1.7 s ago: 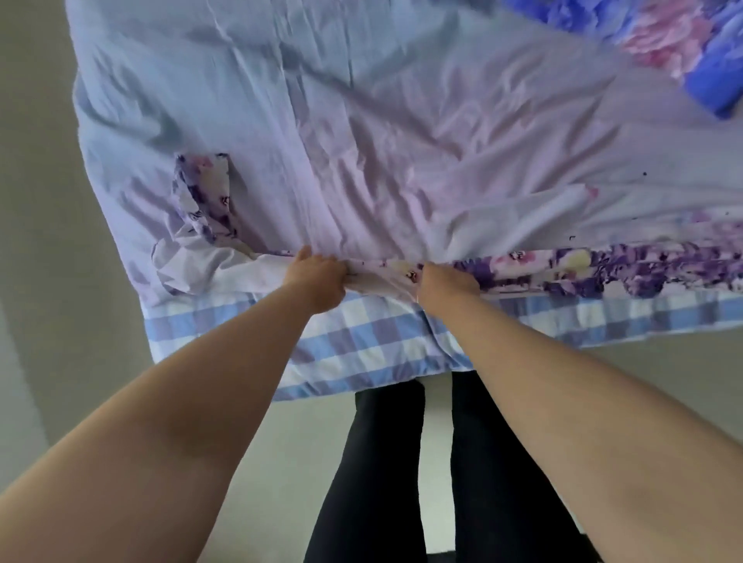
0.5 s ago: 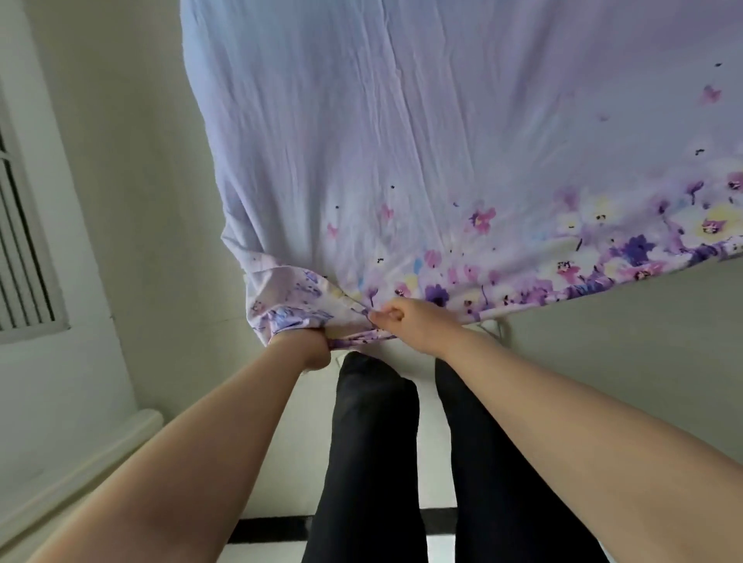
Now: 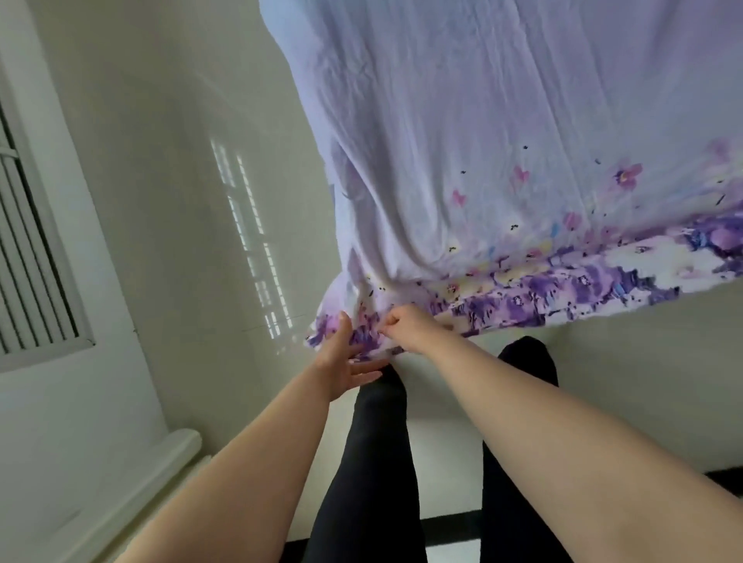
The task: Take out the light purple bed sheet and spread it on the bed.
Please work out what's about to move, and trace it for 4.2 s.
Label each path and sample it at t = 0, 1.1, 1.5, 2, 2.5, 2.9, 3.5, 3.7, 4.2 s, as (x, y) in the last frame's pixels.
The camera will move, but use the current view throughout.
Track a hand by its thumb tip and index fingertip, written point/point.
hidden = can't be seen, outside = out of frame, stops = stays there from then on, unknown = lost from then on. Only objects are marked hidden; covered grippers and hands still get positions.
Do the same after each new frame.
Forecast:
light purple floral bed sheet: (499, 163) (445, 102) (422, 108) outside stops
left hand: (348, 307)/(366, 327) (312, 214)/(324, 233) (273, 265)/(273, 275) (112, 88)/(121, 93) outside outside outside outside outside
right hand: (383, 328)/(384, 336) (351, 257)/(370, 218) (340, 247)/(365, 220) (118, 63)/(123, 78) outside outside outside outside outside

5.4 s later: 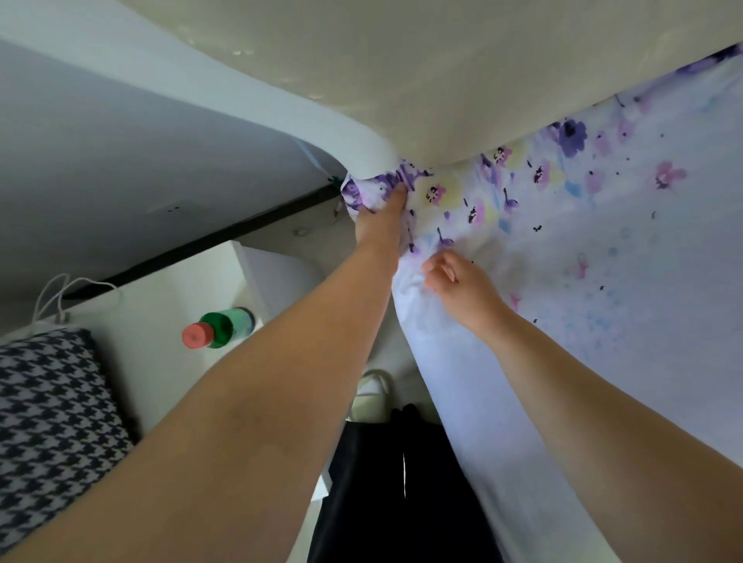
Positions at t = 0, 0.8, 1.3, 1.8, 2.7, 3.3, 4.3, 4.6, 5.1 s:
light purple floral bed sheet: (604, 279) (729, 300) (733, 324) (659, 279) (653, 305) (606, 322) stops
left hand: (405, 184)/(390, 205) (574, 227)/(524, 197) (552, 190)/(514, 231) (403, 199)/(444, 220) (438, 241)/(419, 166) (440, 252)/(424, 206) outside outside outside
right hand: (428, 268)/(426, 274) (562, 236)/(566, 236) (585, 242)/(614, 223) (454, 186)/(456, 177) (474, 283)/(477, 236) (470, 327)/(467, 280) outside outside outside

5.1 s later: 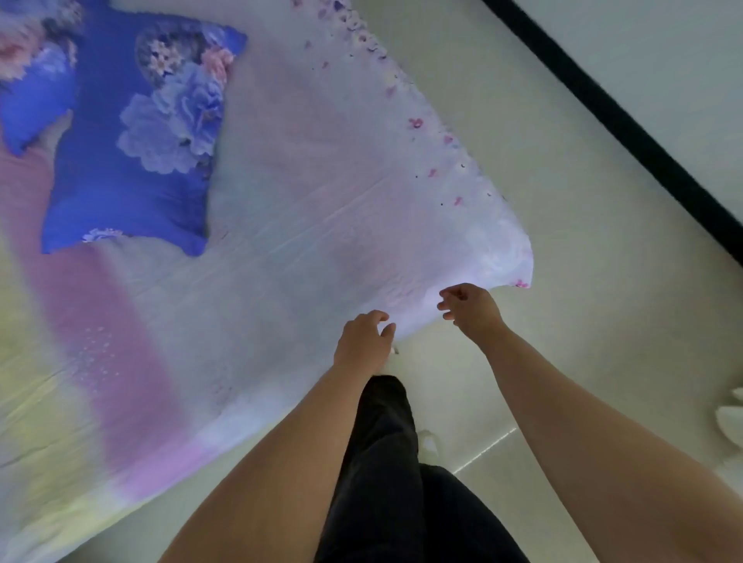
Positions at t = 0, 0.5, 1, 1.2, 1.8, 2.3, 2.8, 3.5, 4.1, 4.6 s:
light purple floral bed sheet: (244, 279) (244, 279) (449, 156) (451, 167) (460, 170) (475, 172) (472, 173) (454, 166) (439, 170) (470, 158)
left hand: (390, 320)/(387, 312) (495, 225)/(490, 218) (547, 223)/(529, 214) (548, 241)/(522, 234) (539, 234)/(540, 232) (565, 232)/(565, 238) (541, 239)/(539, 246) (530, 229)/(528, 230) (529, 248)/(521, 243) (533, 250)/(520, 251)
right hand: (446, 294)/(439, 295) (536, 251)/(532, 252) (551, 256)/(544, 257) (536, 263)/(545, 250) (569, 247)/(566, 248) (548, 246)/(549, 243) (547, 271)/(544, 263) (526, 254)/(518, 253) (541, 262)/(534, 257) (544, 245)/(526, 247)

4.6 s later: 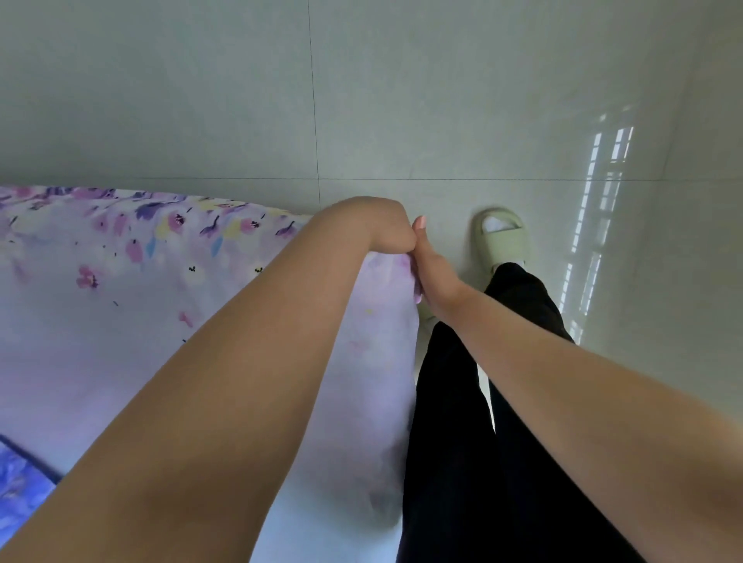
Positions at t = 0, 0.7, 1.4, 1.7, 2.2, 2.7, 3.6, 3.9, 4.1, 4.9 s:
light purple floral bed sheet: (151, 325) (239, 454) (125, 392) (220, 353) (220, 353) (220, 353) (220, 353) (220, 353) (220, 353) outside
left hand: (411, 242)/(397, 266) (354, 272)/(330, 271) (346, 280)/(332, 233) (351, 260)/(342, 235) outside/(351, 52) outside outside outside outside outside
right hand: (415, 215)/(395, 272) (305, 386)/(339, 316) (411, 280)/(411, 308) (440, 239)/(438, 257) outside unknown

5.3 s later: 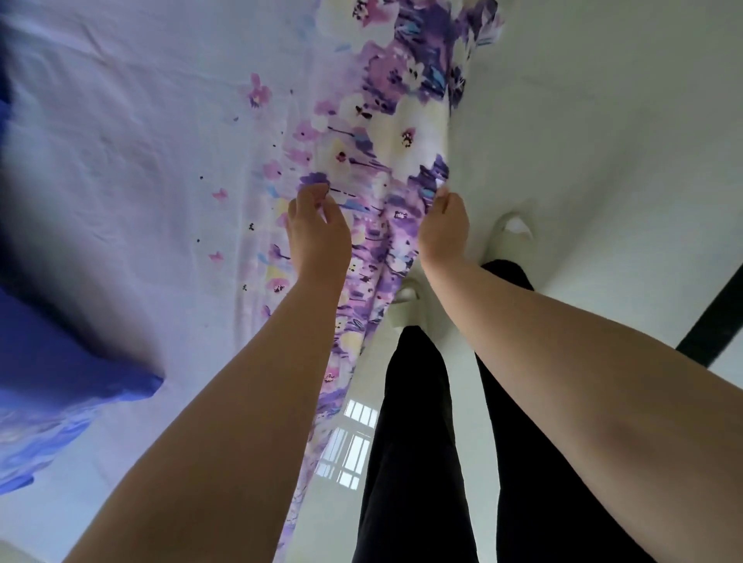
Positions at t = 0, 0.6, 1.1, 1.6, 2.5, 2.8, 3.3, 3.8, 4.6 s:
light purple floral bed sheet: (209, 244) (217, 208) (202, 86) outside outside outside outside outside outside
left hand: (323, 200)/(327, 187) (379, 188)/(359, 139) (419, 64)/outside outside outside outside outside outside outside
right hand: (444, 193)/(432, 214) (460, 179)/(450, 189) (465, 36)/(470, 4) (479, 2)/outside outside outside outside/(387, 5) outside/(332, 23) outside

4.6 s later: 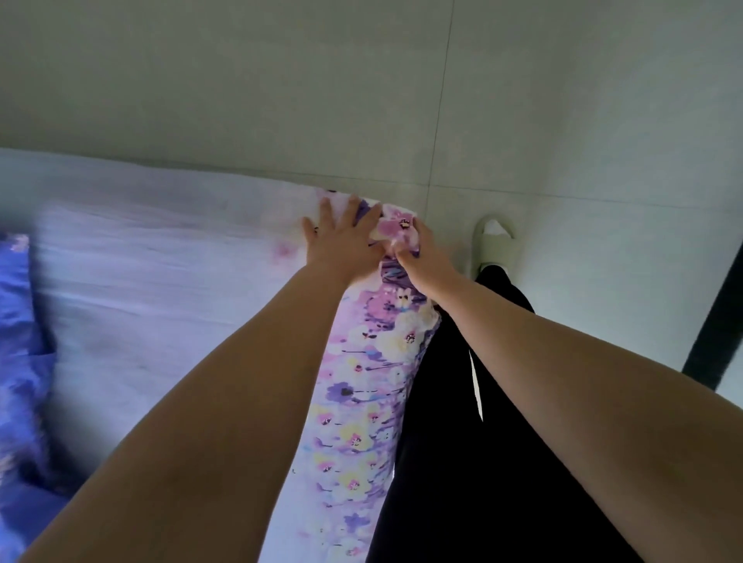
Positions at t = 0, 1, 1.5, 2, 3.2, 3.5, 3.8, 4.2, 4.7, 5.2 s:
light purple floral bed sheet: (197, 302) (198, 324) outside outside outside outside outside outside outside outside
left hand: (385, 238)/(377, 202) (381, 237)/(373, 204) (320, 237)/(324, 209) outside outside outside outside outside outside outside
right hand: (394, 244)/(405, 218) (385, 201)/(400, 181) (378, 253)/(372, 199) outside outside outside outside outside outside outside

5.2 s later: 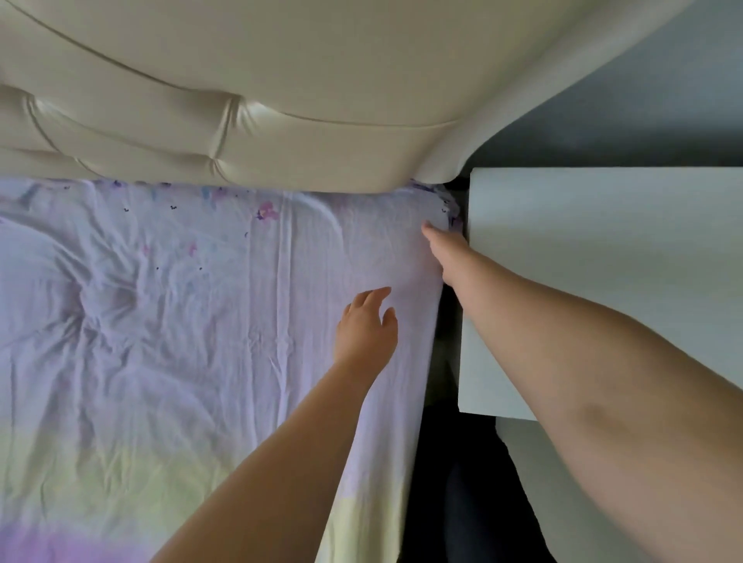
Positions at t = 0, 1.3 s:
light purple floral bed sheet: (209, 348) (157, 371)
left hand: (389, 305)/(386, 281) (300, 321)/(316, 292)
right hand: (418, 220)/(434, 233) (359, 231)/(376, 243)

